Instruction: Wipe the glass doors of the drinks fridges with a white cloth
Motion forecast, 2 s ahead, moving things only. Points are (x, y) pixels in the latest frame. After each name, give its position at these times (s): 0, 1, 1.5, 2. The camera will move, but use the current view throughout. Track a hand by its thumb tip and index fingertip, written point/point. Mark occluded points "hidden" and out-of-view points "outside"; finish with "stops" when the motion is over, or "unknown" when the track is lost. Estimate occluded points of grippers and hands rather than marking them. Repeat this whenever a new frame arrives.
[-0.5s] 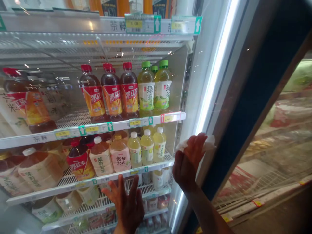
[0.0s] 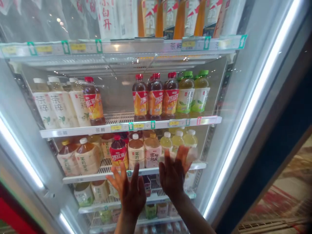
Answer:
white cloth: (181, 158) (125, 146) (140, 176) (154, 213)
left hand: (137, 177)/(136, 166) (74, 159)/(64, 146) (96, 194)/(100, 185) (128, 221)/(135, 214)
right hand: (162, 165)/(167, 154) (109, 162)/(104, 149) (133, 177)/(128, 174) (155, 203)/(147, 203)

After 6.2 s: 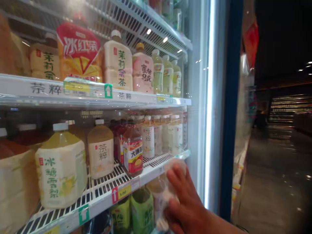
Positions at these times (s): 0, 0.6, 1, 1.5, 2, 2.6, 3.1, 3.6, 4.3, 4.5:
white cloth: (172, 185) (183, 152) (158, 170) (144, 145) (49, 145) (144, 126) (202, 132) (216, 134) (196, 148) (184, 126)
right hand: (162, 201)/(166, 187) (171, 177)/(184, 155) (145, 196)/(153, 168) (128, 187)/(138, 152) (14, 212)/outside (128, 174)/(111, 138) (185, 146)/(206, 118) (196, 142)/(212, 116) (168, 151)/(190, 119) (154, 152)/(186, 115)

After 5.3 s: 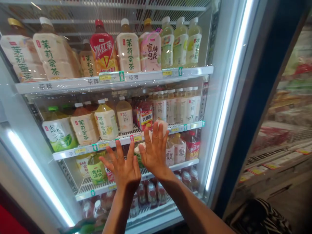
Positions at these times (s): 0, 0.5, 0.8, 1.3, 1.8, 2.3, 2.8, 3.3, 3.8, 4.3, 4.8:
white cloth: (157, 135) (183, 142) (199, 133) (179, 141) (116, 129) (81, 137) (101, 138) (114, 115) (126, 108) (131, 119) (115, 120)
left hand: (134, 157)/(131, 144) (164, 148)/(168, 133) (166, 147)/(170, 132) (162, 152)/(167, 137) (98, 153)/(91, 137) (67, 168)/(46, 153) (122, 145)/(115, 125) (137, 127)/(143, 108) (149, 120)/(159, 103) (151, 130)/(161, 113) (137, 129)/(139, 109)
right hand: (142, 149)/(148, 135) (169, 146)/(178, 133) (184, 141)/(197, 127) (167, 141)/(173, 127) (112, 145)/(94, 136) (66, 159)/(57, 139) (131, 145)/(128, 126) (156, 131)/(160, 112) (166, 116)/(173, 93) (167, 117)/(173, 95) (162, 118)/(168, 97)

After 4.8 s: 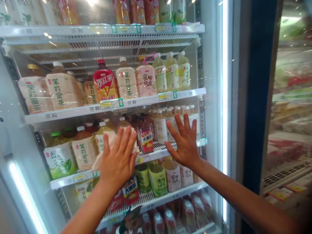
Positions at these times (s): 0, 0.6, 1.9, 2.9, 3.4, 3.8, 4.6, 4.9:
white cloth: (115, 148) (118, 186) (79, 160) (86, 139) (127, 140) (155, 151) (183, 155) (191, 151)
left hand: (137, 156)/(137, 137) (134, 183)/(132, 168) (102, 164)/(94, 147) (111, 147)/(104, 128) (147, 147)/(145, 127) (174, 151)/(179, 132) (201, 157)/(211, 143) (209, 153)/(217, 139)
right hand: (161, 143)/(165, 124) (148, 148)/(154, 131) (148, 148)/(152, 132) (149, 148)/(153, 131) (157, 148)/(157, 132) (196, 139)/(201, 123) (214, 137)/(231, 121) (228, 136)/(243, 119)

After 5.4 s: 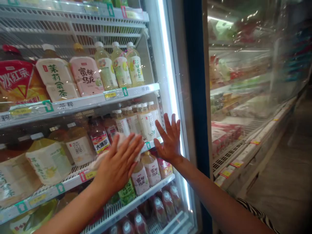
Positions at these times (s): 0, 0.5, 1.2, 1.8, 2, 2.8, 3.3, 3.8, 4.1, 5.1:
white cloth: (116, 153) (22, 171) outside outside outside outside (11, 208) outside outside outside
left hand: (138, 158)/(144, 138) (75, 178)/(60, 159) (32, 226)/outside outside (28, 223)/outside (45, 205)/(27, 188) (52, 196)/(48, 173) (41, 188)/(28, 165) (11, 158)/outside outside
right hand: (155, 137)/(158, 121) (127, 159)/(133, 139) (82, 186)/(84, 167) (67, 198)/(72, 177) (71, 198)/(73, 179) (71, 202)/(73, 181) (78, 199)/(69, 187) (59, 153)/(26, 132) unknown

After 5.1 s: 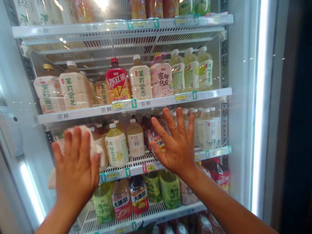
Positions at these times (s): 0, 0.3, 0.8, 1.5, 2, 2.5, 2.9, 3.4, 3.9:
white cloth: (77, 155) (73, 168) (92, 146) (154, 167) (157, 161) (151, 204) (143, 220) (118, 224) (91, 200)
left hand: (101, 158)/(91, 137) (91, 159)/(81, 138) (119, 157)/(110, 136) (177, 175)/(183, 155) (179, 179)/(185, 160) (168, 205)/(178, 188) (157, 215)/(162, 198) (133, 221)/(133, 205) (114, 205)/(102, 190)

